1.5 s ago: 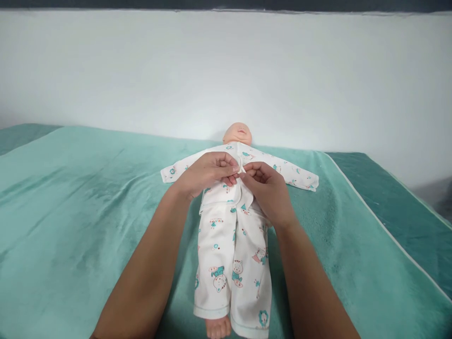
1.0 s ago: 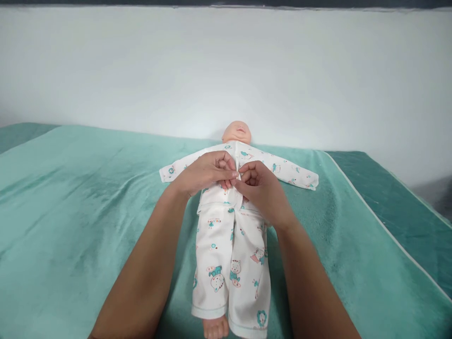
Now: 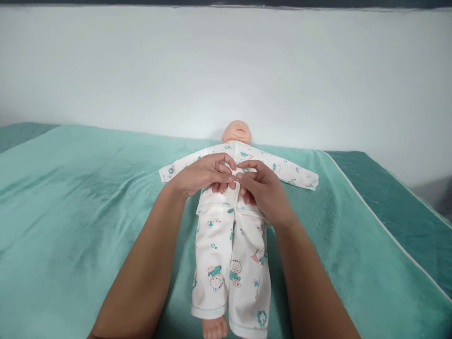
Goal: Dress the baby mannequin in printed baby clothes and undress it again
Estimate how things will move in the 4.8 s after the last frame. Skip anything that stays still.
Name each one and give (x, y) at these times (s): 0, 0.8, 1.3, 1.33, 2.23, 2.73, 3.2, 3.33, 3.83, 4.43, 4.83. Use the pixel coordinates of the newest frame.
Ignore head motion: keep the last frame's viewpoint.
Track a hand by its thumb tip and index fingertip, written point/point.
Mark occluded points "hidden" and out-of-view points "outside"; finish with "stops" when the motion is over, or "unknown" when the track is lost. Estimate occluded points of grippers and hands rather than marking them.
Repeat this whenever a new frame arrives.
white printed baby shirt: (233, 186) (234, 180) (234, 178) (234, 178) (234, 177) (235, 173) (234, 171) stops
left hand: (237, 180)/(235, 171) (240, 161)/(229, 173) (236, 150)/(244, 146) (238, 151)/(244, 146) (234, 148)/(238, 141) (216, 152)/(219, 146) (171, 178)/(162, 164) (170, 177)/(164, 162) (167, 173)/(164, 159) (156, 169)/(159, 157) (176, 168)/(173, 157)
right hand: (235, 173)/(239, 168) (247, 171)/(244, 163) (246, 165)/(240, 177) (247, 165)/(240, 177) (236, 153)/(235, 145) (257, 157)/(257, 151) (308, 183)/(313, 178) (304, 182)/(309, 180) (306, 172)/(307, 168) (312, 174)/(319, 164) (291, 172)/(292, 166)

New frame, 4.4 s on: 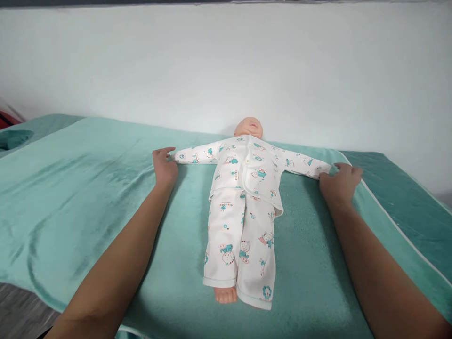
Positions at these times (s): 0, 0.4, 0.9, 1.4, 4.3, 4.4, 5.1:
bundled white patterned cloth: hidden hidden hidden hidden outside (59, 338) (171, 325)
left hand: (172, 160)/(175, 148) (190, 159)/(187, 149) (192, 193)/(194, 179) (227, 293)/(231, 267) outside outside outside/(122, 326)
right hand: (324, 171)/(332, 162) (302, 168)/(303, 164) (268, 228)/(268, 200) (243, 299)/(232, 277) outside outside outside/(191, 310)

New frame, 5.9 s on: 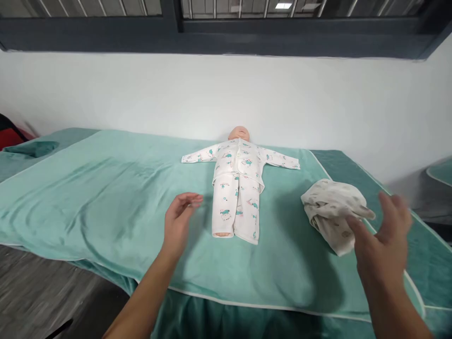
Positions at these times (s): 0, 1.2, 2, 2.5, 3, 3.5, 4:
white printed baby shirt: (238, 157) (240, 165) stops
bundled white patterned cloth: (335, 213) (304, 172) stops
left hand: (197, 201)/(196, 195) (238, 141)/(243, 140) stops
right hand: (340, 211)/(364, 194) (245, 143)/(241, 138) (245, 143)/(241, 137) (245, 143)/(240, 138) (245, 140)/(242, 139) (245, 141)/(245, 142) (247, 141)/(246, 137)

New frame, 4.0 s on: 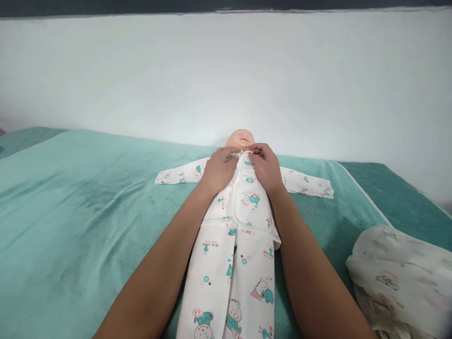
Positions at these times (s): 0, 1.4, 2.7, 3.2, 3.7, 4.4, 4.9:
left hand: (236, 155)/(243, 151) (239, 167)/(237, 168) (236, 167)/(238, 168) (237, 162)/(241, 164) (243, 171)/(242, 182) (237, 189)/(232, 191) (233, 188)/(233, 190)
right hand: (250, 155)/(249, 148) (244, 181)/(243, 169) (245, 179)/(237, 168) (249, 178)/(242, 163) (254, 171)/(247, 182) (244, 176)/(241, 191) (242, 180)/(239, 188)

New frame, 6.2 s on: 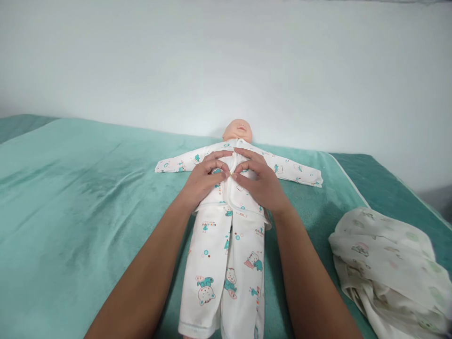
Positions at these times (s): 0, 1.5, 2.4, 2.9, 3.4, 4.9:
white printed baby shirt: (233, 183) (230, 186) (271, 179) (269, 191) (272, 182) (203, 181)
baby mannequin: (233, 186) (233, 186) (233, 186) (233, 186) (233, 186) (239, 177)
left hand: (227, 174)/(229, 177) (233, 174)/(231, 175) (173, 154)/(170, 155) (212, 151)/(219, 145) (194, 152)/(202, 147) (191, 152)/(201, 142)
right hand: (234, 174)/(235, 176) (228, 165)/(238, 173) (285, 153)/(288, 155) (260, 163)/(250, 147) (277, 165)/(264, 160) (208, 156)/(202, 153)

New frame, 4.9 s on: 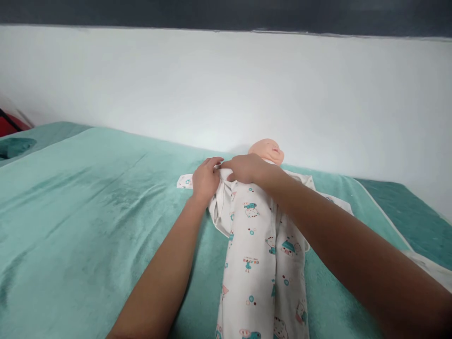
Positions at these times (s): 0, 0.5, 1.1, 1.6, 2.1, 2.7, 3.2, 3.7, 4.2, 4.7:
white printed baby shirt: (222, 201) (227, 203) (217, 203) (305, 224) (306, 226) (302, 220) (302, 217) (312, 242) stops
white printed baby pants: (265, 254) (265, 254) (265, 254) (265, 254) (265, 254) (265, 254) (265, 254) (264, 271) (256, 279) (248, 315)
baby mannequin: (263, 202) (274, 203) (259, 204) (259, 205) (254, 189) (242, 178) (238, 173) (254, 201) (250, 204) (250, 204)
left hand: (212, 170)/(222, 161) (212, 173)/(219, 161) (203, 176)/(208, 172) (221, 180)/(230, 163) (295, 194)/(294, 190) (276, 178)/(279, 171) (272, 179)/(278, 172) (271, 173)/(268, 170) (261, 171)/(255, 181) (238, 182)/(232, 198)
right hand: (229, 177)/(223, 172) (242, 168)/(237, 167) (279, 171)/(268, 168) (302, 196)/(297, 181) (301, 193)/(295, 181) (312, 194)/(299, 188) (321, 193)/(314, 184) (289, 186)/(281, 175) (259, 190)/(263, 177) (270, 200)/(282, 216)

